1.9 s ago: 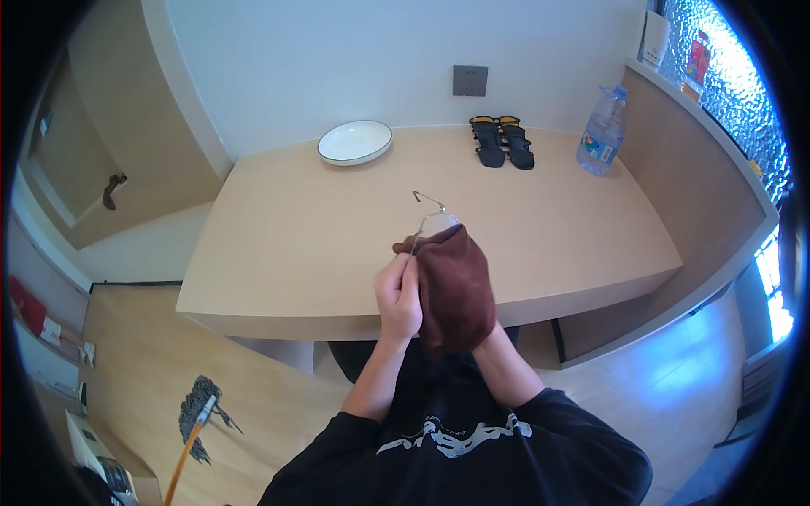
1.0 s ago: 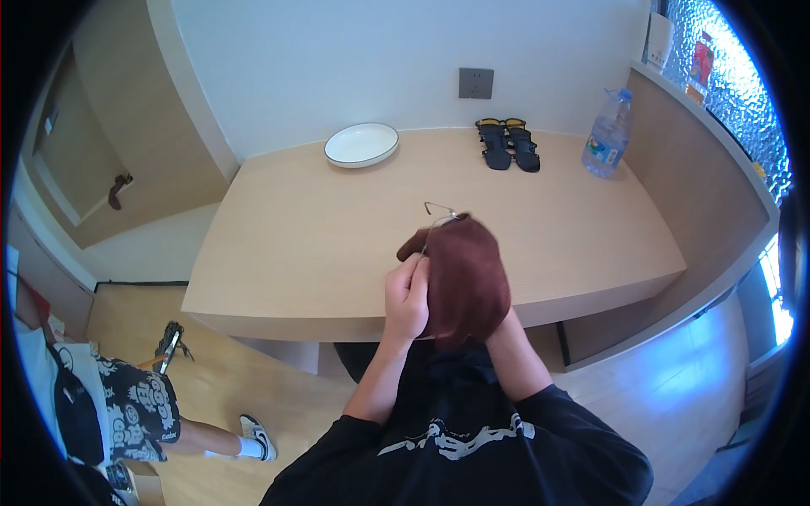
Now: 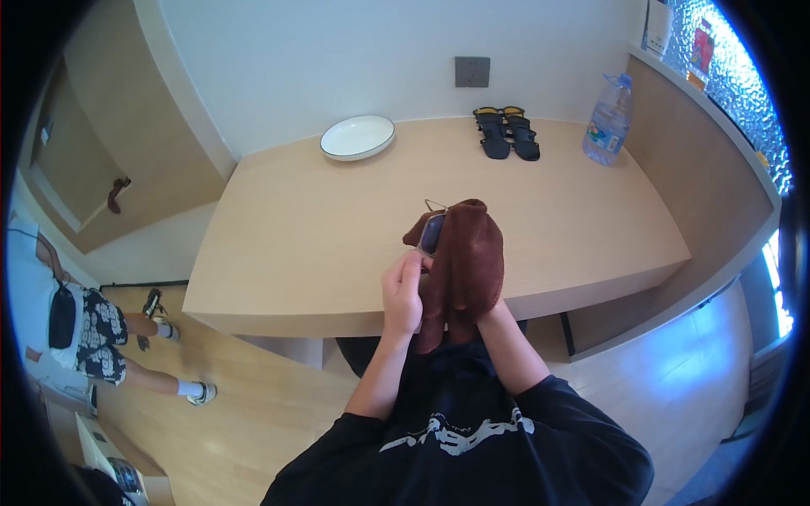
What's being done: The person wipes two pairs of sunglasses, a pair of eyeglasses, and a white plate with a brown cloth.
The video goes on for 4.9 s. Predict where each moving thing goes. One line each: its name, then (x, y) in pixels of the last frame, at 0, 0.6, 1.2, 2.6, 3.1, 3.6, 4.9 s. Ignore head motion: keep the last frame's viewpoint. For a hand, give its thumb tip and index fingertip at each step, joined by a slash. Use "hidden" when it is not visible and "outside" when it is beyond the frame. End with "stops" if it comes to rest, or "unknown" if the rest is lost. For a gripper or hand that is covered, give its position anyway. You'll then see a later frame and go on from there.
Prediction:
wire-framed eyeglasses: (430, 238) (419, 243) (450, 237) (360, 229) (395, 244) (372, 246) (457, 210)
brown cloth: (468, 263) (453, 298) (464, 300) (455, 295) (472, 299) (529, 276) (506, 282)
left hand: (413, 255)/(432, 270) (409, 258)/(430, 247) (433, 244)/(459, 243) (335, 236)/(356, 251) (374, 245)/(388, 261) (349, 251)/(362, 273) (439, 240)/(450, 234)
right hand: (436, 247)/(446, 238) (424, 273)/(426, 265) (426, 295)/(433, 259) (439, 286)/(432, 273) (452, 305)/(457, 298) (514, 244)/(518, 246) (499, 253)/(496, 257)

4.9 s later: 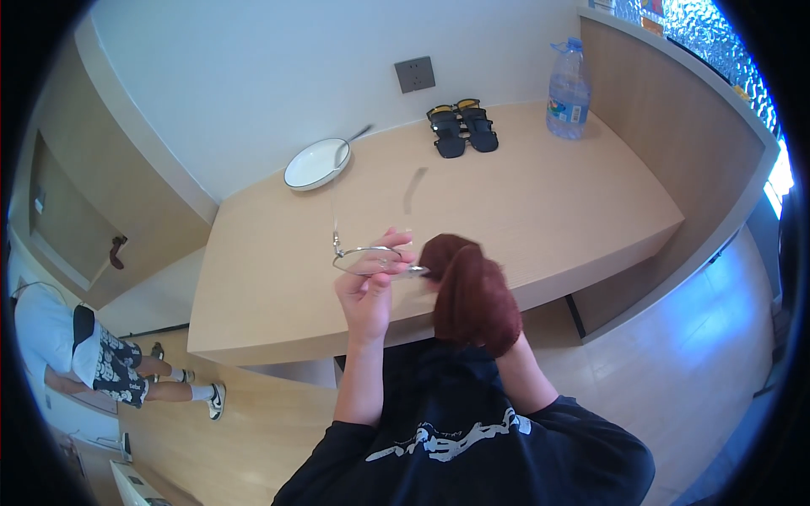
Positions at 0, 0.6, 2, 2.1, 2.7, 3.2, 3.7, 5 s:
wire-framed eyeglasses: (370, 259) (409, 258) (472, 191) (479, 177) (488, 161) (481, 154) (466, 156) (466, 156)
brown cloth: (472, 295) (488, 293) (553, 284) (559, 281) (549, 278) (543, 273) (544, 273) (441, 258)
white plate with dark rim: (316, 164) (316, 164) (316, 164) (316, 164) (316, 164) (316, 164) (316, 164) (383, 221)
left hand: (385, 273)/(398, 262) (400, 275)/(416, 279) (457, 201)/(454, 190) (467, 176)/(465, 167) (476, 155)/(473, 149) (472, 168)/(468, 150) (392, 177)/(380, 164) (321, 245)/(321, 225)
right hand: (460, 267)/(458, 271) (471, 279)/(465, 254) (558, 253)/(558, 239) (564, 254)/(564, 247) (551, 244)/(548, 240) (546, 244)/(545, 235) (547, 241)/(541, 233) (427, 212)/(425, 205)

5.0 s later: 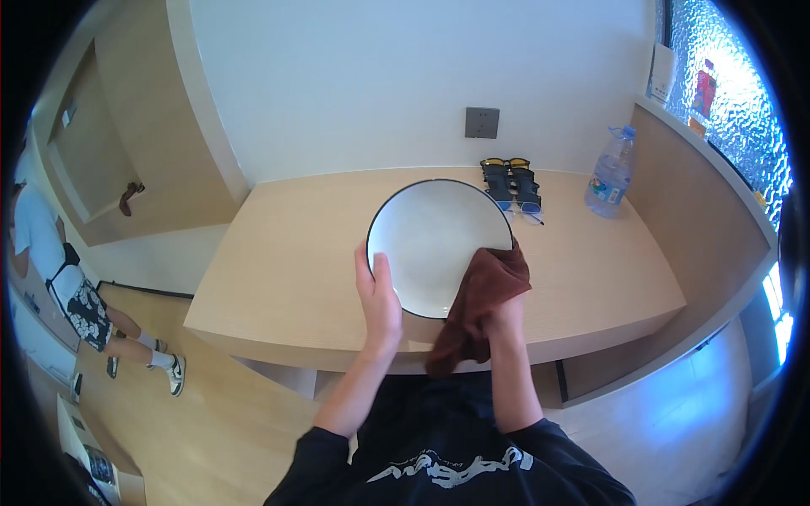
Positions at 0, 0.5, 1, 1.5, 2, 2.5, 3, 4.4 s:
brown cloth: (485, 295) (449, 321) (434, 300) (431, 308) (499, 254) (491, 287) (467, 291) (488, 287)
white plate with dark rim: (439, 248) (422, 261) (395, 325) (392, 250) (419, 263) (419, 270) (429, 243) (423, 271)
left hand: (380, 252)/(383, 233) (355, 273)/(356, 255) (373, 313)/(386, 290) (346, 291)/(336, 273) (353, 265)/(375, 249) (361, 268)/(375, 243) (388, 278)/(382, 253) (365, 267)/(374, 245)
right hand: (484, 250)/(483, 244) (455, 286)/(455, 287) (418, 306)/(423, 291) (427, 272)/(427, 274) (485, 223)/(480, 204) (482, 246)/(481, 232) (477, 250)/(468, 250) (476, 248)/(479, 240)

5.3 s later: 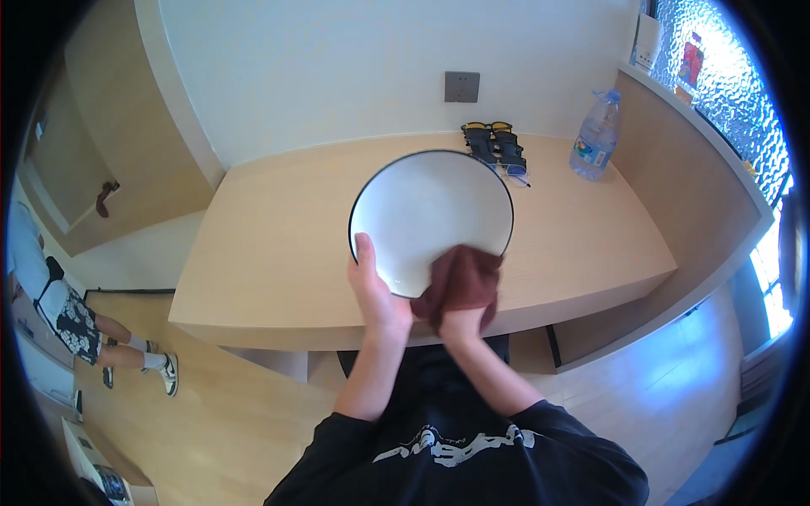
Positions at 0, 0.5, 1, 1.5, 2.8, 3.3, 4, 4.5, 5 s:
brown cloth: (461, 285) (474, 246) (480, 255) (431, 277) (429, 253) (435, 242) (431, 282) (428, 286) (413, 265)
white plate with dark rim: (430, 224) (404, 215) (406, 244) (380, 223) (397, 227) (399, 228) (388, 240) (378, 245) (339, 228)
left hand: (357, 236)/(371, 220) (344, 223)/(361, 204) (347, 231)/(367, 217) (331, 249)/(355, 227) (347, 252)/(377, 244) (351, 253)/(380, 244) (360, 255)/(360, 244) (361, 259)/(339, 238) (353, 268)/(303, 249)
right hand: (458, 257)/(450, 266) (461, 208)/(453, 213) (472, 214)/(468, 220) (423, 245)/(424, 239) (394, 287)/(374, 258) (392, 268)/(376, 246) (436, 296)/(421, 286) (428, 297)/(413, 288) (382, 272)/(371, 267)

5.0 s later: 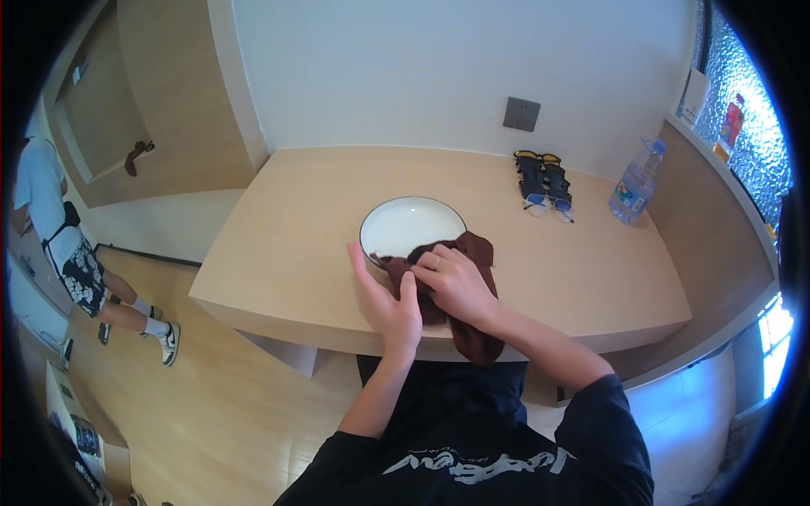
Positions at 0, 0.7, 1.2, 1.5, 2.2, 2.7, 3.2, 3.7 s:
brown cloth: (462, 281) (412, 200) (450, 198) (608, 172) (611, 225) (616, 224) (619, 225) (612, 224)
white plate with dark rim: (413, 233) (397, 155) (411, 159) stops
left hand: (405, 274)/(356, 246) (411, 284)/(389, 247) (434, 272)/(420, 236) (481, 278)/(496, 263) (655, 439)/(630, 479) (649, 472)/outside (641, 494)/outside outside
right hand: (429, 283)/(419, 275) (392, 181)/(389, 181) (475, 162)/(468, 147) (635, 161)/(624, 143) (622, 210)/(616, 202) (633, 212)/(631, 205) (604, 214)/(608, 208) (601, 216)/(607, 208)

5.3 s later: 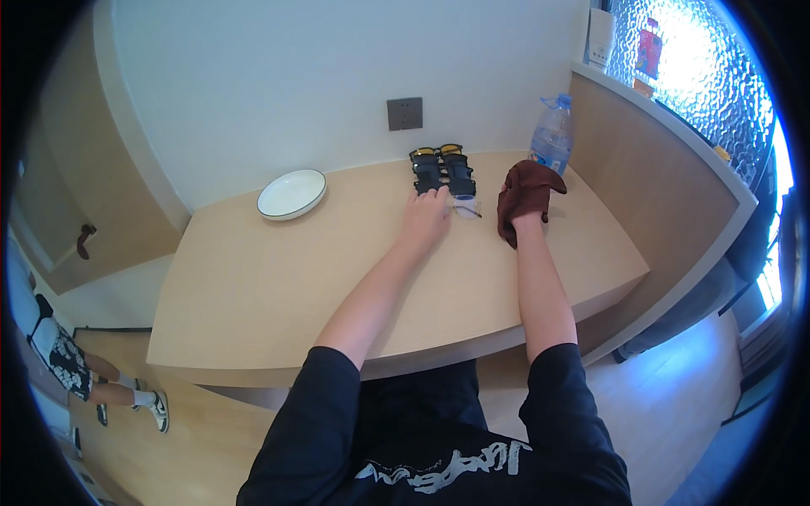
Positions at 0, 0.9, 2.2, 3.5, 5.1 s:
wire-framed eyeglasses: (458, 205) (377, 291) (358, 315) (390, 275) (377, 254)
brown cloth: (526, 194) (422, 288) (439, 314) (449, 276) (398, 281)
left hand: (444, 214)/(443, 187) (375, 305)/(332, 264) (318, 301)/(322, 296) (321, 299)/(327, 293) (366, 279)/(366, 279)
right hand: (508, 179)/(504, 178) (396, 280)/(406, 258) (454, 274)/(438, 265) (446, 233)/(436, 235) (372, 271)/(370, 264)

